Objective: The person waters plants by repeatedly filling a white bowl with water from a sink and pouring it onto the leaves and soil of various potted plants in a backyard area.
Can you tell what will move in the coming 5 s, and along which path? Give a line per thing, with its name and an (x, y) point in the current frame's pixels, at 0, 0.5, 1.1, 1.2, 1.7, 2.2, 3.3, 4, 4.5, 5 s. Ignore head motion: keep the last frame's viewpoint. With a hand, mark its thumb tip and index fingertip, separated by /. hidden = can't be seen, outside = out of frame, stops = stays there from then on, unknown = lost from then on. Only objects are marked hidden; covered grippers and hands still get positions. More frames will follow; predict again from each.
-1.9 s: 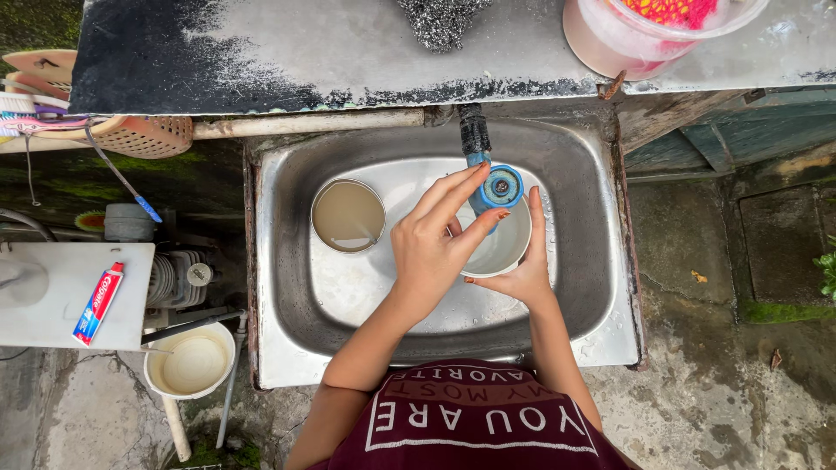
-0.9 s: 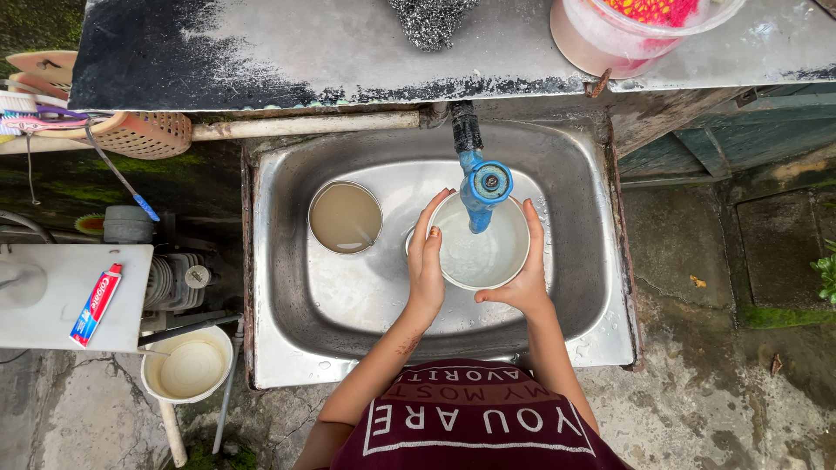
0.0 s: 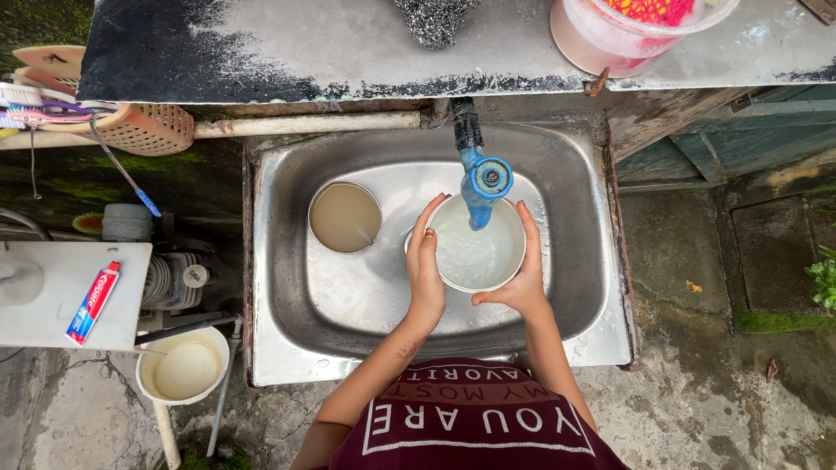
white bowl: (475, 243) (473, 244) (472, 243) (473, 244) (475, 248) (477, 243) (481, 251) (482, 250) (483, 249) (496, 244)
left hand: (431, 234)/(443, 199) (431, 234)/(441, 200) (428, 232)/(442, 200) (428, 232)/(443, 200) (431, 233)/(444, 202) (429, 231)/(444, 199) (431, 240)/(445, 207) (433, 240)/(448, 207) (433, 235)/(446, 202) (486, 224)/(471, 166)
right hand: (472, 304)/(520, 206) (470, 303)/(517, 207) (469, 301)/(515, 207) (469, 302)/(518, 205) (461, 301)/(519, 216) (459, 299)/(512, 222) (463, 305)/(519, 224) (465, 305)/(524, 221) (464, 300)/(518, 241) (469, 291)/(528, 239)

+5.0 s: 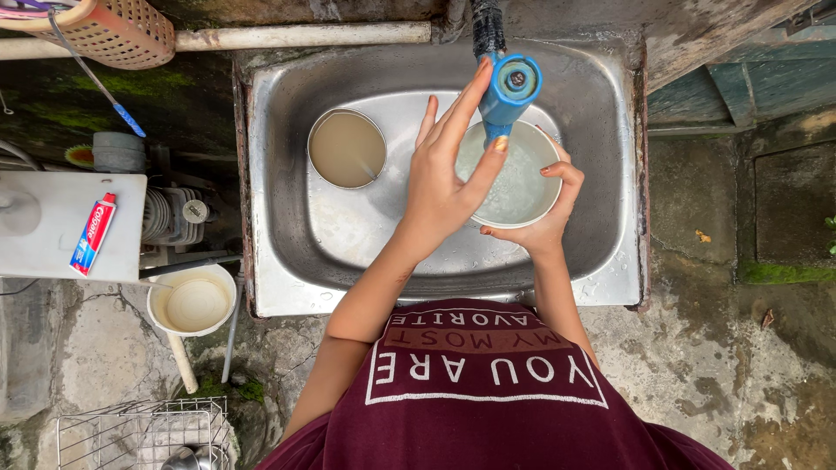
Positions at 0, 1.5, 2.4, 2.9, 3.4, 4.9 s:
white bowl: (509, 175) (517, 268) outside outside outside outside
left hand: (503, 146)/(489, 77) (484, 228)/(510, 201) (724, 455)/(740, 450) outside outside outside
right hand: (478, 226)/(545, 170) (481, 315)/(561, 273) outside outside outside outside

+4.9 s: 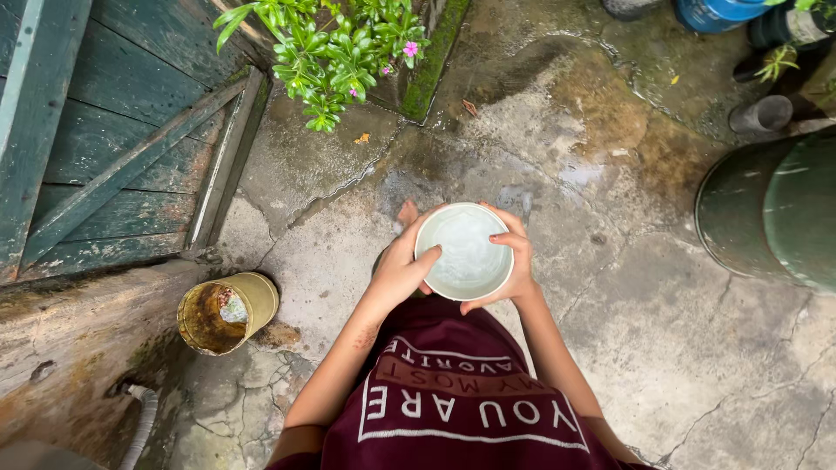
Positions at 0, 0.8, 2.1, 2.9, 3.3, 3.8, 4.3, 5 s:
white bowl: (464, 252) (398, 77) (363, 60) (383, 35) (354, 59) (339, 99) (333, 86) (332, 88)
left hand: (437, 251)/(439, 206) (372, 98)/(367, 51) (360, 90)/(324, 72) (372, 66)/(347, 39) (352, 92)/(318, 65) (343, 129)/(305, 112) (336, 117)/(298, 96) (337, 120)/(298, 103)
right hand: (461, 307)/(492, 238) (402, 90)/(395, 89) outside (383, 76)/(390, 70) (352, 7)/outside (282, 9)/(295, 17) (331, 85)/(332, 96) (292, 31)/(328, 24)

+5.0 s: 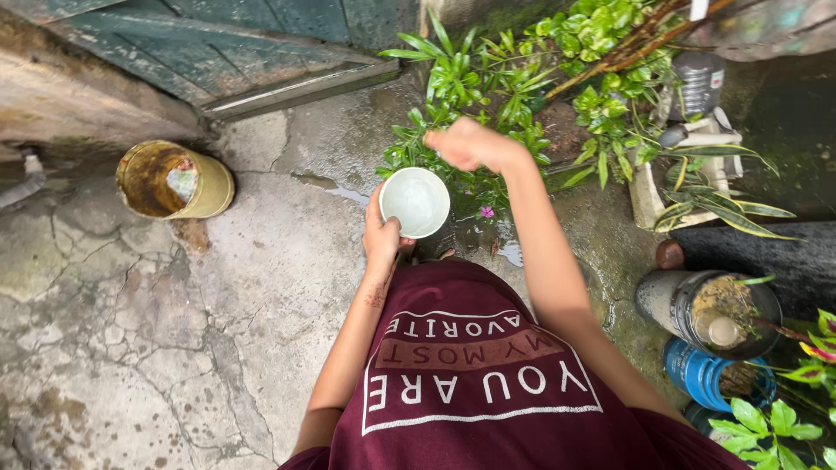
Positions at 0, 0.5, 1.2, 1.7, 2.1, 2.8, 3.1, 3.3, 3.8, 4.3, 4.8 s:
white bowl: (414, 202) (392, 210) (428, 206) (447, 212) (389, 217) (418, 216) (449, 215) (460, 220) (481, 248) (532, 316) (583, 408)
left hand: (392, 226)/(383, 183) (375, 237)/(360, 196) (403, 222)/(400, 180) (424, 224)/(428, 182) (374, 240)/(360, 199) (396, 234)/(392, 193) (423, 227)/(429, 187) (434, 228)/(445, 188) (456, 244)/(479, 215) (511, 304)/(539, 281) (566, 395)/(598, 380)
right hand: (435, 138)/(461, 161) (410, 124)/(430, 145) (456, 190)/(449, 195) (435, 217)/(445, 221) (480, 158)/(473, 173) (447, 199)/(438, 194) (561, 183)/(528, 150) (564, 201)/(550, 189) (557, 259)/(542, 285) (586, 327)/(557, 342) (598, 407)/(578, 416)

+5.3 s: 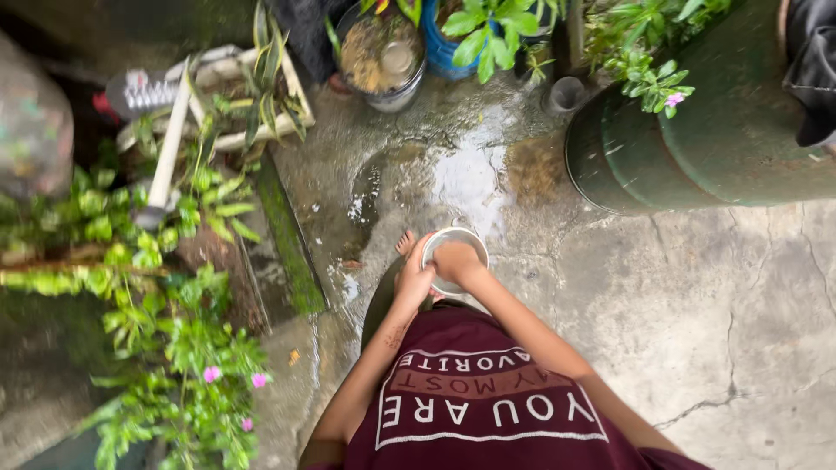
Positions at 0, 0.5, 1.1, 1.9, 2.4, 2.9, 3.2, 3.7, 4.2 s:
white bowl: (455, 260) (438, 173) (437, 86) (403, 29) outside (404, 3) (399, 20) (393, 16) (416, 3)
left hand: (429, 268)/(428, 233) (412, 188)/(415, 146) (422, 107)/(405, 73) (392, 54)/(367, 25) (386, 18)/outside (392, 27)/outside (387, 41)/(363, 12) (380, 37)/(359, 6) (399, 23)/outside
right hand: (430, 266)/(441, 262) (423, 192)/(434, 190) (430, 121)/(434, 117) outside (395, 27)/(392, 37) outside outside outside (404, 55)/(411, 57)

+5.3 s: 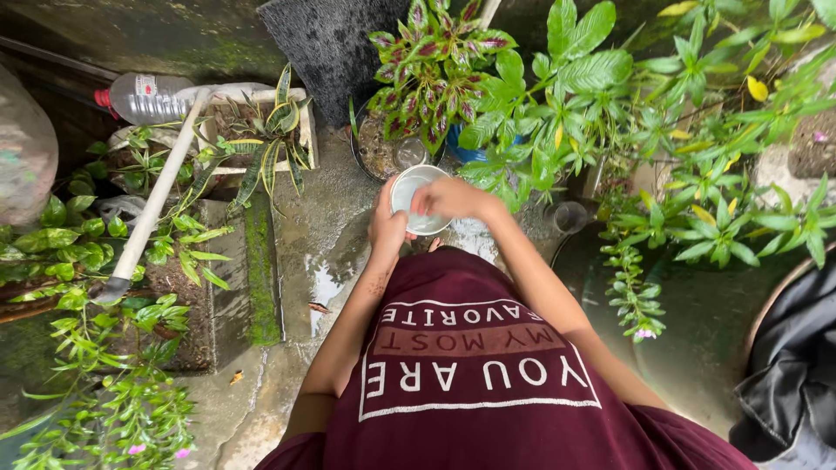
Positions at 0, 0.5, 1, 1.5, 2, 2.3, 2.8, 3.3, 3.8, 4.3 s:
white bowl: (422, 200) (425, 193) (399, 196) (415, 211) (459, 210) (469, 203) (472, 188) (487, 191) (495, 186) (481, 188)
left hand: (402, 214)/(396, 174) (400, 212)/(395, 170) (378, 215)/(368, 177) (390, 221)/(390, 182) (434, 217)/(443, 181) (442, 212)/(450, 172) (447, 199)/(449, 158) (462, 199)/(467, 157) (471, 198)/(477, 157) (458, 205)/(459, 164)
right hand: (439, 206)/(420, 207) (433, 144)/(448, 155) (449, 58)/(456, 79) (404, 204)/(418, 207) (436, 217)/(447, 220) (537, 111)/(538, 130) (653, 74)/(603, 50) (519, 155)/(517, 169) (484, 187)/(495, 195) (572, 117)/(557, 105)

